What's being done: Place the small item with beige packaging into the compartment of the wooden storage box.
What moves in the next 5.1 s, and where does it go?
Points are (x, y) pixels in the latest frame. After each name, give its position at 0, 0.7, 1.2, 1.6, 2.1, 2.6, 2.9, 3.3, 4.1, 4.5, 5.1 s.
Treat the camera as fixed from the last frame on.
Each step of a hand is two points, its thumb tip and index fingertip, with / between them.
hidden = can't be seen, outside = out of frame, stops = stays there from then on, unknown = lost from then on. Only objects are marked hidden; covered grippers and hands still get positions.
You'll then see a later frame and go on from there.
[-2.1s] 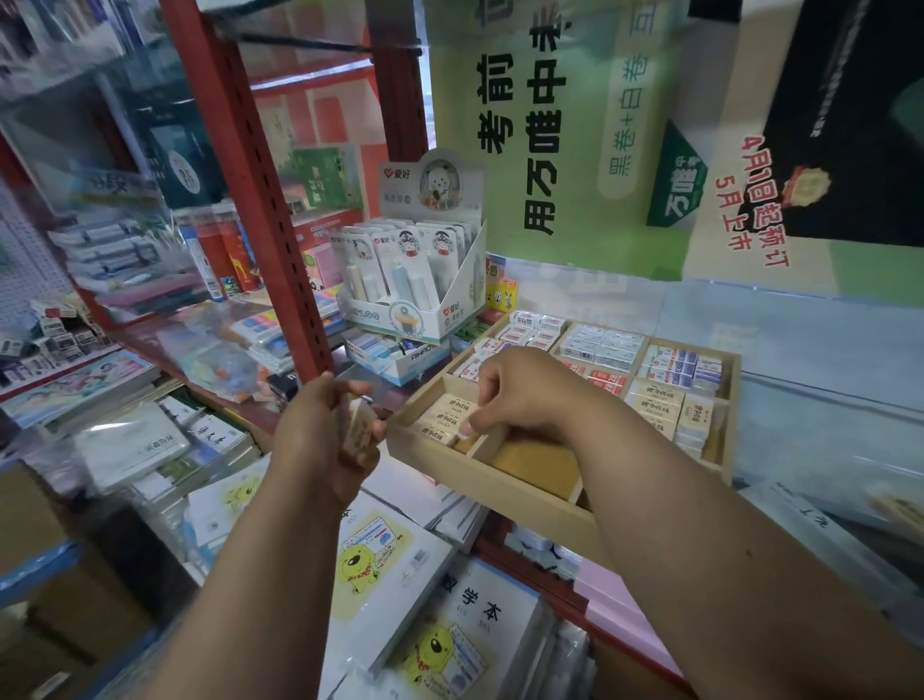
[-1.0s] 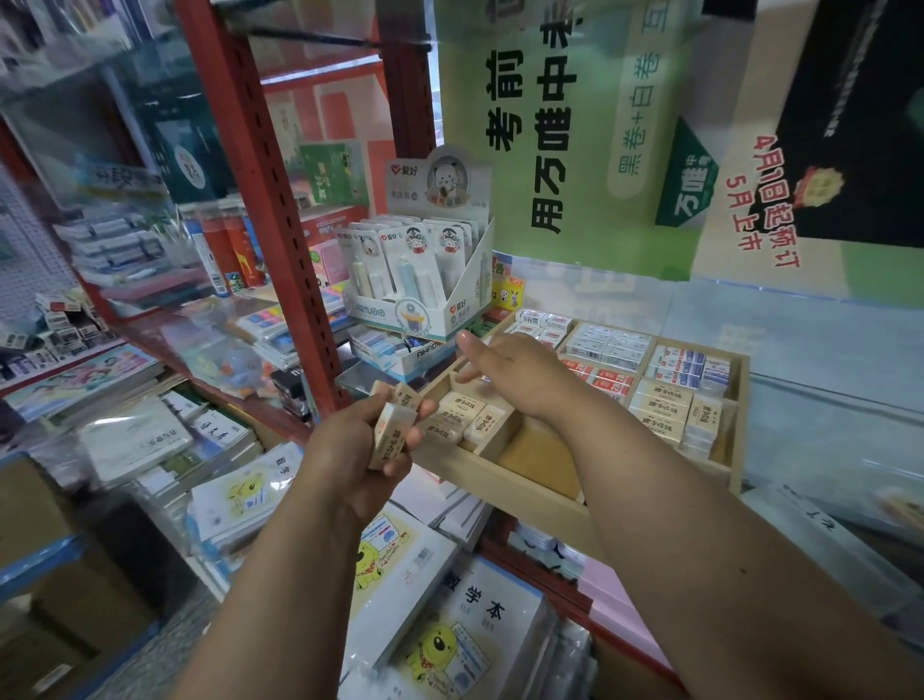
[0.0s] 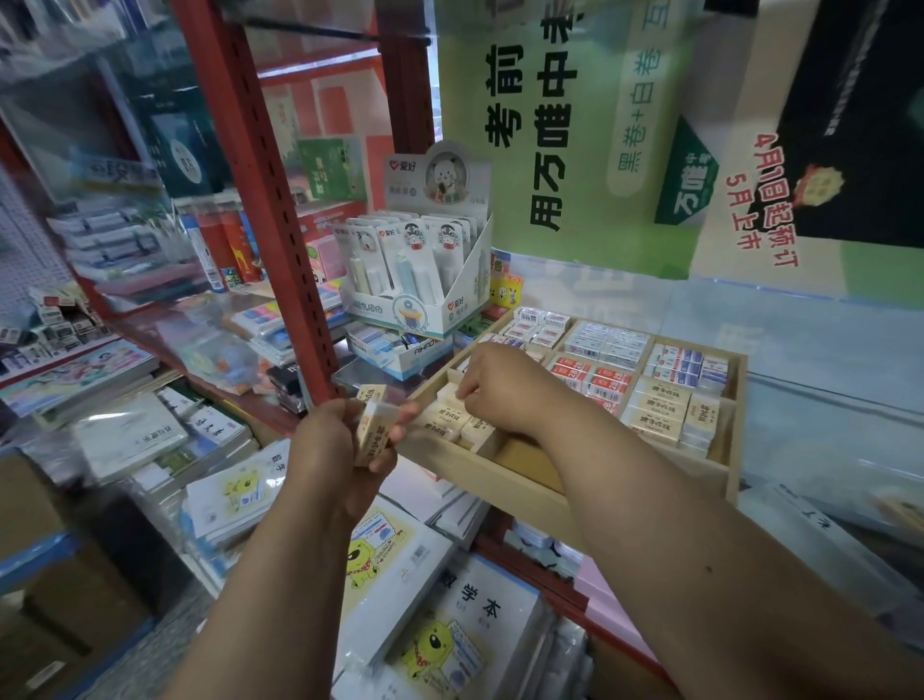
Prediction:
small beige erasers: (374, 429) (397, 435) (362, 434) (379, 422) (417, 391) (433, 419) (427, 412) (424, 412) hidden hidden hidden
small beige eraser: (371, 394) (422, 385) (447, 404) (447, 402) hidden hidden hidden hidden hidden hidden hidden
left hand: (362, 411)/(391, 407) (412, 375)/(428, 393) (364, 413)/(384, 411) (386, 407)/(397, 391) (399, 375)/(404, 378) (371, 401)/(369, 398) (364, 408)/(367, 404) (358, 410)/(366, 406) (432, 398)/(447, 400) (717, 479)/(748, 493) (887, 520)/(921, 549)
right hand: (475, 397)/(467, 409) (446, 376)/(424, 362) (452, 401)/(442, 388) (458, 411)/(451, 399) (424, 410)/(420, 383) (438, 423)/(443, 416) (430, 371)/(428, 419) (418, 365)/(427, 432) (500, 314)/(480, 334) (861, 475)/outside (906, 509)/outside

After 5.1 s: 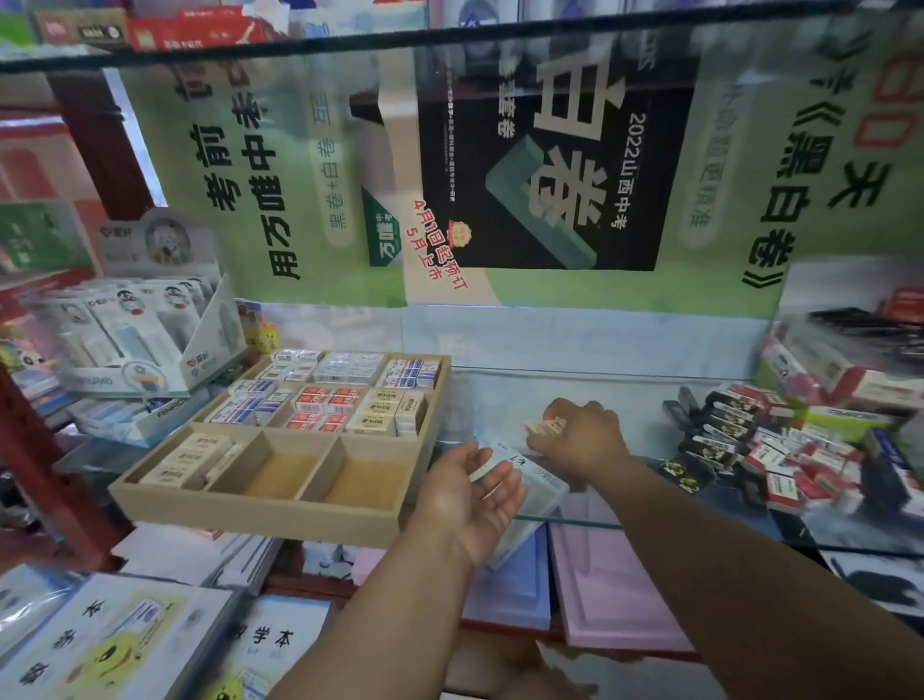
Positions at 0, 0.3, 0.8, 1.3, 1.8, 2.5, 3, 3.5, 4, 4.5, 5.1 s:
handful of beige erasers: (546, 427) (505, 427) (466, 432) (166, 502) (3, 561) (49, 525) (67, 487) (72, 489) (77, 468) (101, 445) (64, 461)
small beige eraser: hidden hidden (512, 391) (335, 415) (205, 428) hidden hidden hidden hidden hidden hidden
small beige eraser: hidden hidden (483, 426) (229, 478) (92, 533) (135, 502) (174, 456) (208, 429) (197, 441) hidden hidden
small beige eraser: hidden hidden hidden hidden hidden hidden hidden hidden hidden (153, 427) (181, 431)
left hand: (488, 442)/(504, 454) (482, 398)/(535, 404) (445, 386)/(482, 393) (171, 454)/(223, 438) (22, 514)/(79, 494) (69, 483)/(139, 470) (105, 442)/(167, 441) (72, 460)/(161, 450) (110, 457)/(138, 444) (130, 432)/(154, 429) (97, 464)/(110, 455)
right hand: (527, 434)/(542, 422) (485, 425)/(494, 436) (518, 383)/(488, 359) (327, 388)/(319, 376) (218, 436)/(185, 426) (210, 448)/(194, 443) (158, 453)/(148, 423) (205, 427)/(202, 416) (200, 425)/(196, 430) (158, 453)/(132, 412) (176, 427)/(170, 416)

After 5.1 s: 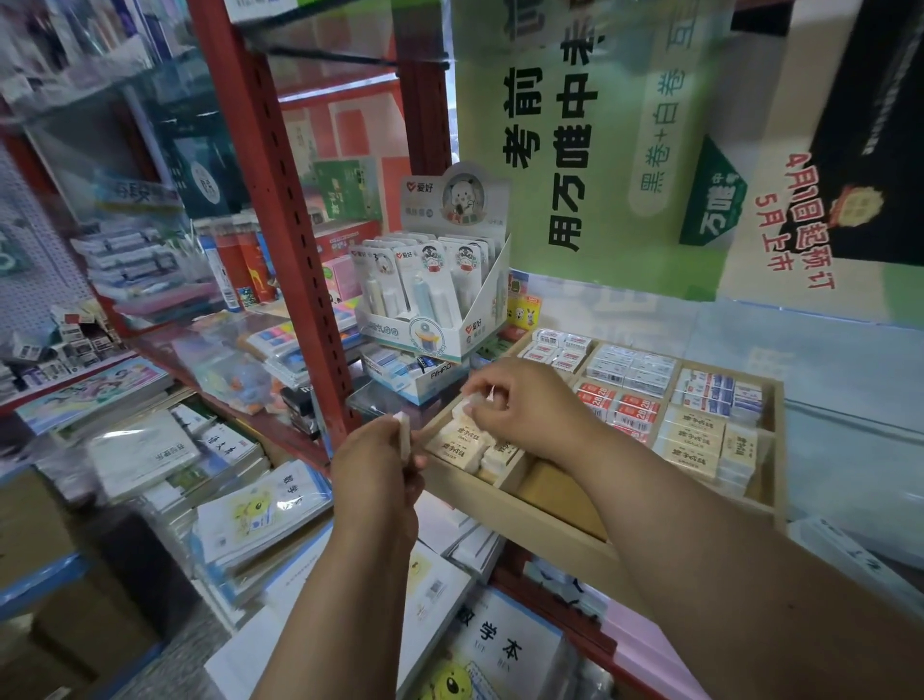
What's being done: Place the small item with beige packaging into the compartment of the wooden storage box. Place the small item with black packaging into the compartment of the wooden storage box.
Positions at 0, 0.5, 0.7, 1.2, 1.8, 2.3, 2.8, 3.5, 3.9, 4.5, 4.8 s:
handful of beige erasers: (403, 436) (406, 421) (409, 411) (449, 410) (454, 448) (452, 444) hidden hidden hidden hidden hidden
small beige eraser: (469, 410) (464, 434) (457, 437) hidden hidden hidden hidden hidden hidden hidden hidden
left hand: (397, 426)/(410, 421) (405, 415)/(395, 398) (410, 399)/(385, 380) (427, 392)/(436, 407) (405, 410)/(443, 434) (416, 422)/(434, 427) (588, 441)/(603, 475) outside outside outside outside
right hand: (465, 404)/(458, 389) (464, 434)/(456, 414) (448, 416)/(439, 386) (468, 421)/(451, 388) (455, 453)/(449, 445) (446, 429)/(434, 422) (596, 390)/(578, 371) outside outside outside outside

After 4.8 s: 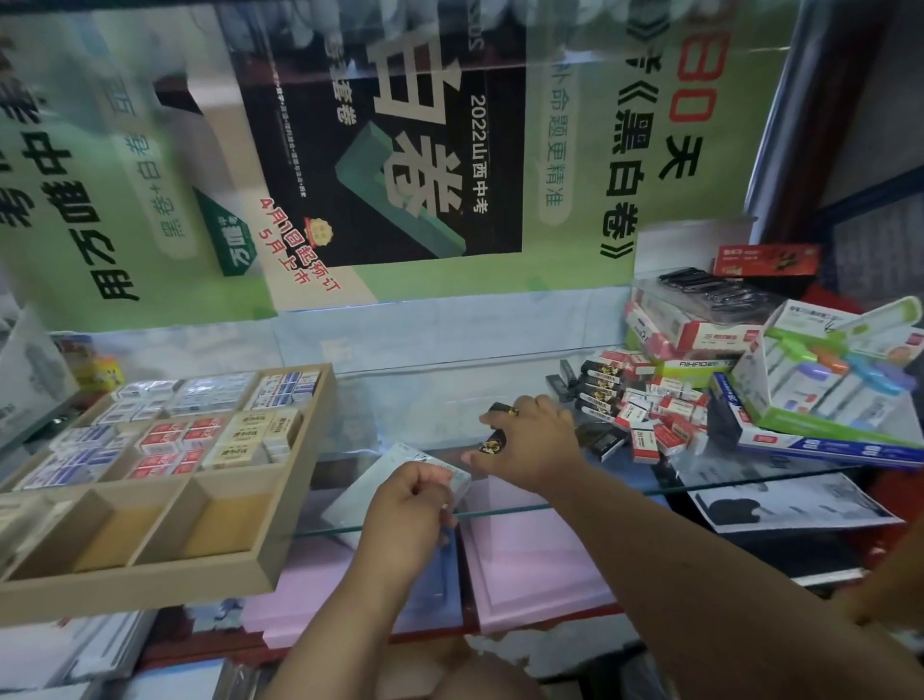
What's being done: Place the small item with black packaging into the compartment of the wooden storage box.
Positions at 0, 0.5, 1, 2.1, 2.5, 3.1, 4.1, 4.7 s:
handful of black erasers: (497, 432) (490, 424) (498, 418) (424, 422) (405, 426) (326, 431) outside outside
small black eraser: hidden hidden hidden hidden hidden (358, 385) (110, 513) hidden
left hand: (436, 486)/(453, 484) (441, 440)/(453, 439) (448, 422)/(458, 424) (417, 403)/(445, 395) (401, 400)/(427, 393) (323, 386)/(358, 386) outside outside/(35, 540)
right hand: (460, 453)/(481, 414) (473, 447)/(486, 425) (487, 440)/(489, 426) (412, 434)/(390, 388) (399, 446)/(389, 384) (365, 398)/(360, 376) (136, 488)/(118, 501) (10, 540)/outside

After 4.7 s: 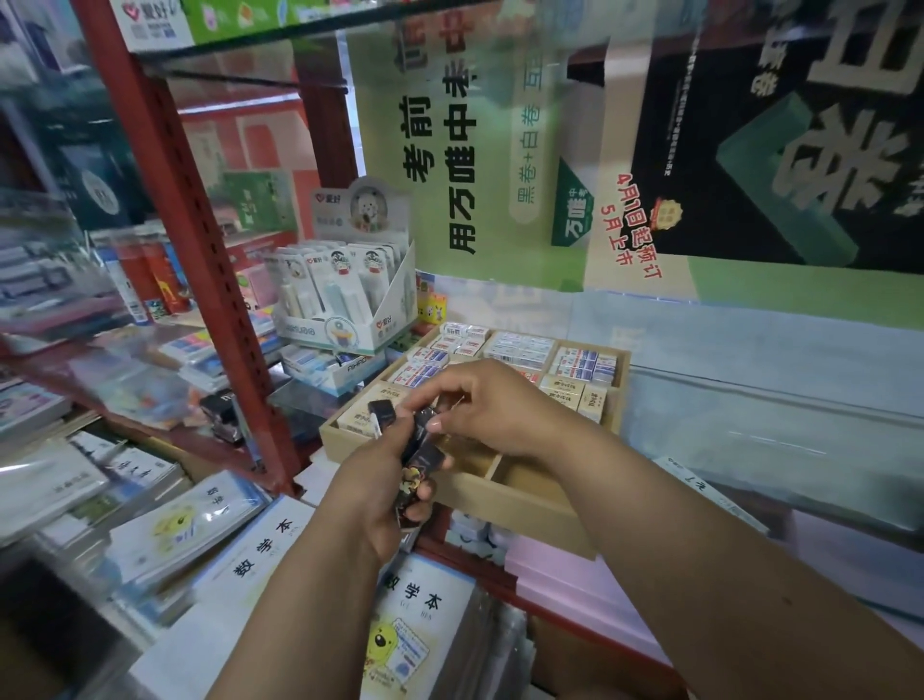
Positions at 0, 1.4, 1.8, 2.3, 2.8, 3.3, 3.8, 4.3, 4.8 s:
handful of black erasers: (410, 465) (420, 478) (433, 485) (428, 448) (375, 465) (372, 474) (374, 497) (366, 499) (363, 491)
small black eraser: hidden (415, 429) (439, 416) (422, 411) (449, 414) (441, 441) hidden hidden hidden
small black eraser: hidden hidden hidden hidden hidden (380, 448) (406, 430) (456, 447) (446, 446)
left hand: (409, 406)/(442, 431) (433, 439)/(452, 471) (444, 430)/(463, 464) (453, 439)/(433, 468) (383, 430)/(396, 441) (371, 457)/(390, 426) (395, 445)/(384, 425) (379, 429)/(377, 418) (370, 457)/(376, 430)
right hand: (432, 424)/(406, 402) (453, 417)/(426, 393) (445, 420)/(431, 391) (423, 424)/(421, 396) (444, 421)/(447, 408) (437, 457)/(438, 440) (426, 431)/(418, 412) (457, 440)/(458, 433) (449, 406)/(445, 464)

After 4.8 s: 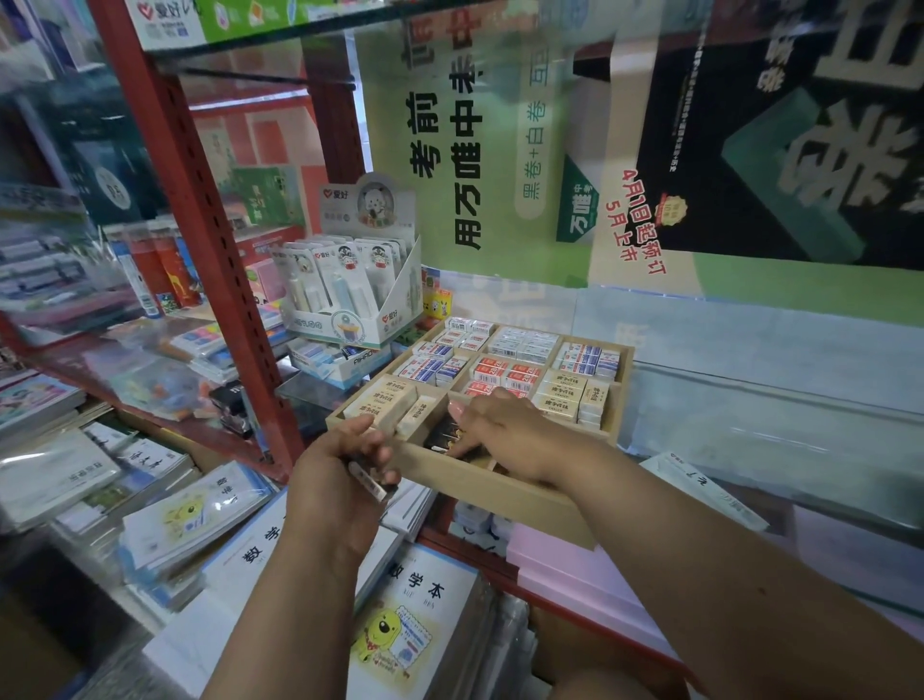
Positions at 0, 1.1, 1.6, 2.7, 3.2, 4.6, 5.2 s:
handful of black erasers: (368, 479) (438, 398) (475, 420) hidden hidden hidden hidden
handful of black erasers: hidden hidden hidden outside outside (815, 455) (824, 462)
small black eraser: hidden hidden hidden hidden hidden outside (894, 431)
left hand: (375, 447)/(381, 420) (418, 386)/(424, 411) (405, 405)/(411, 401) (739, 463)/(759, 470) (823, 495)/(849, 501) (749, 417)/(819, 419) (799, 420)/(805, 437)
right hand: (452, 398)/(448, 455) (450, 398)/(445, 382) (480, 416)/(479, 412) (883, 434)/(923, 410) (922, 446)/outside (764, 410)/(759, 414) (825, 417)/(784, 424)

